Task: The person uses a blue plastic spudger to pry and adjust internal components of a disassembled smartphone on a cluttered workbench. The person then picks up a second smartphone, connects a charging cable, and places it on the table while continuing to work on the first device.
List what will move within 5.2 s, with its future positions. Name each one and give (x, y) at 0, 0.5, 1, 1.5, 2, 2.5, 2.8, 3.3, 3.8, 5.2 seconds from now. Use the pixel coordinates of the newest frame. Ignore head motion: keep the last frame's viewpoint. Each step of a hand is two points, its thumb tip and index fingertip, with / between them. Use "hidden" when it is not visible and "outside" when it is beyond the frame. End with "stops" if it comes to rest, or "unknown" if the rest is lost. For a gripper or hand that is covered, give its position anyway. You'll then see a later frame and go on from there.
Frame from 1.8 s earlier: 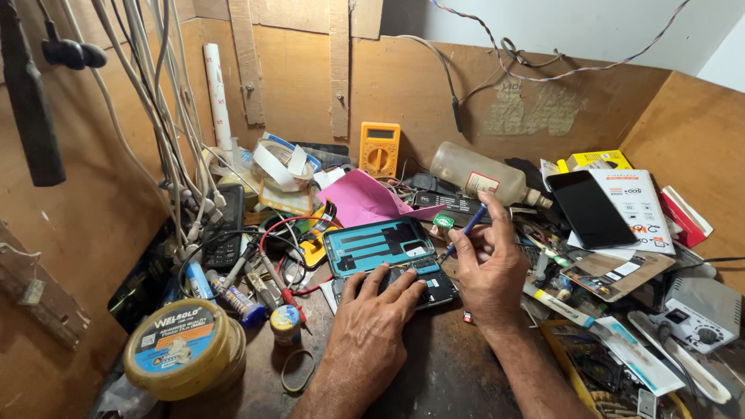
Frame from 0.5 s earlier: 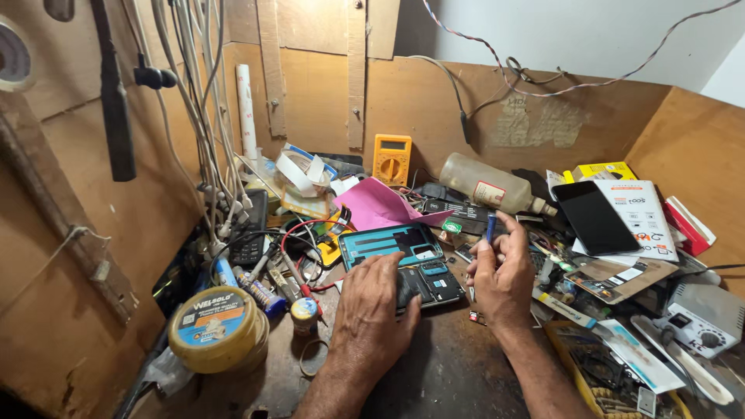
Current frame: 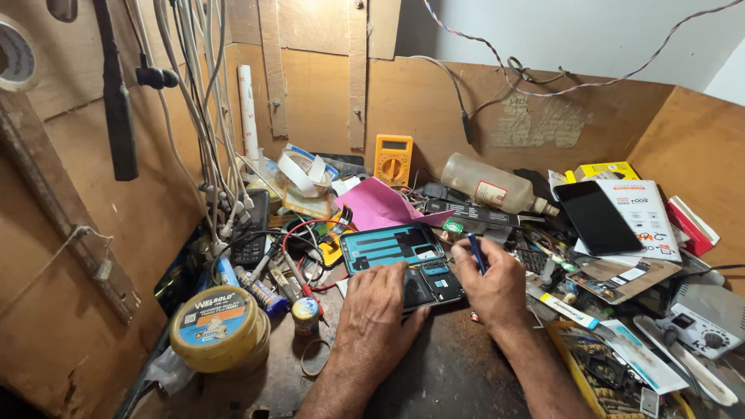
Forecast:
blue-handled spudger tool: (477, 254) (456, 268) (436, 269) (438, 272) (483, 254) (476, 221) (470, 231) (486, 246) (465, 259) (457, 258)
opened smartphone with teal back cover: (407, 268) (408, 268) (407, 266) (407, 265) (410, 267) (404, 267) (403, 269) (405, 270) (404, 273) (398, 255)
left hand: (426, 313)/(405, 262) (430, 310)/(408, 267) (431, 310)/(411, 269) (430, 311)/(411, 280) (432, 311)/(416, 283) (425, 313)/(430, 280) (410, 329)/(436, 288) (420, 315)/(432, 285) (410, 301)/(384, 263) (384, 264)/(351, 258)
right hand: (456, 250)/(461, 248) (437, 281)/(454, 264) (437, 285)/(455, 254) (438, 286)/(452, 238) (459, 251)/(480, 242) (470, 213)/(465, 214) (465, 225)/(474, 215) (471, 234)/(474, 244) (449, 252)/(462, 259) (446, 255)/(459, 265)

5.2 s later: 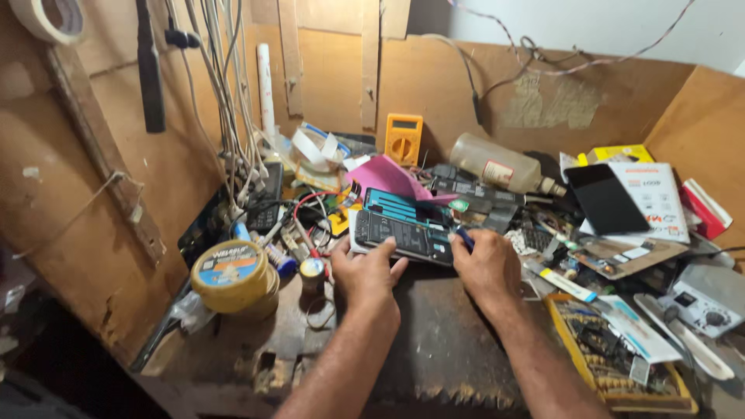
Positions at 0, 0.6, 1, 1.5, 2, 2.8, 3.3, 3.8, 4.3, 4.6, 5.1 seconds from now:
blue-handled spudger tool: (464, 239) (466, 242) (473, 238) (469, 230) (496, 216) (477, 220) (470, 221) (472, 220) (471, 219) stops
opened smartphone with teal back cover: (405, 232) (398, 231) (398, 236) (396, 241) stops
left hand: (391, 241)/(361, 235) (384, 240)/(363, 245) (377, 239)/(372, 238) stops
right hand: (453, 235)/(467, 246) (450, 238)/(465, 254) (459, 232)/(469, 239) (458, 226)/(470, 224) (489, 206)/(487, 206) (470, 217)/(490, 192) (462, 220)/(480, 195) (463, 221)/(482, 195) (460, 220)/(480, 194) (456, 220)/(478, 195) (453, 225)/(473, 186)

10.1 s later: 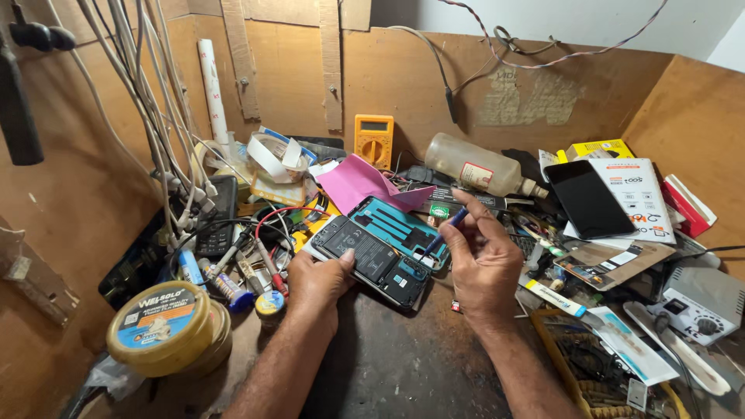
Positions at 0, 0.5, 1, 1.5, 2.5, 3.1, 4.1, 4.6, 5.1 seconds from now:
blue-handled spudger tool: (447, 229) (447, 229) (453, 225) (448, 227) (446, 226) (463, 225) (467, 224) (469, 221) (472, 220)
left hand: (353, 251)/(346, 237) (352, 252)/(347, 237) (351, 253)/(346, 238) (352, 252)/(348, 238) (353, 252)/(347, 240) (353, 253)/(347, 238) (366, 248)/(356, 243) (374, 257)/(349, 242) unknown
right hand: (440, 225)/(454, 187) (444, 227)/(461, 186) (445, 229)/(472, 183) (440, 232)/(462, 189) (432, 234)/(455, 189) (453, 230)/(477, 187) (459, 227)/(483, 188) (462, 221)/(483, 185) (471, 216)/(492, 182)

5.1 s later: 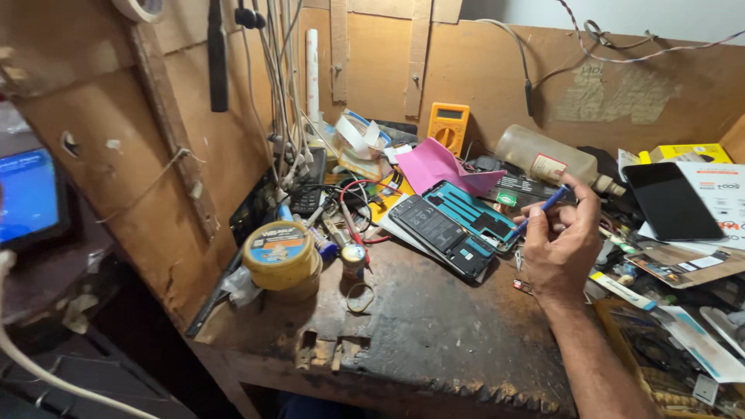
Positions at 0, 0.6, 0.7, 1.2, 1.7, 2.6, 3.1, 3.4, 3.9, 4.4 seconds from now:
blue-handled spudger tool: (539, 212) (542, 216) (541, 216) (538, 215) (544, 214) (540, 216) (539, 213) (530, 216) (519, 227) (503, 233)
smartphone with lit blue screen: (26, 196) (30, 173) (32, 180) (38, 174) (163, 345) (451, 240) (445, 219) (438, 215) (449, 217) (463, 216)
white charging cable: (35, 367) (74, 384) (79, 382) hidden hidden hidden hidden (416, 326) (435, 325) (432, 332)
right hand: (538, 208)/(564, 176) (540, 210)/(568, 182) (539, 210)/(566, 182) (534, 211)/(559, 183) (538, 212)/(563, 184) (533, 220)/(558, 194) (532, 218)/(552, 193) (520, 220)/(527, 197) (494, 223)/(486, 219) (463, 233)/(473, 220)

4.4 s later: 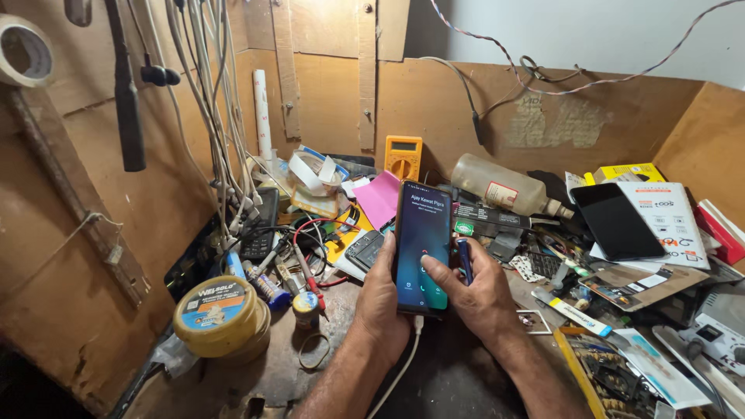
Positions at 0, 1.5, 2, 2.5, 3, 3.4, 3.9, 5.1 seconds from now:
blue-handled spudger tool: (464, 261) (468, 250) (469, 253) (472, 254) (428, 256) (394, 261) (399, 262) (377, 252)
smartphone with lit blue screen: (424, 247) (412, 250) (324, 244) (331, 237) (339, 241) (335, 235) (346, 237) (318, 244)
white charging cable: (402, 370) (394, 374) (274, 367) (320, 361) (323, 369) (312, 403) (317, 403) hidden
left hand: (386, 237)/(422, 239) (372, 232)/(423, 233) (285, 203)/(326, 216) (301, 205)/(324, 217) (305, 209)/(330, 221) (305, 203)/(331, 216) (321, 203)/(329, 229) (344, 325)/(325, 262)
right hand: (425, 264)/(436, 249) (455, 247)/(442, 245) (454, 245)/(439, 244) (454, 248)/(441, 248) (411, 251)/(398, 262) (374, 254)/(379, 266) (375, 260)/(375, 267) (345, 261)/(348, 266)

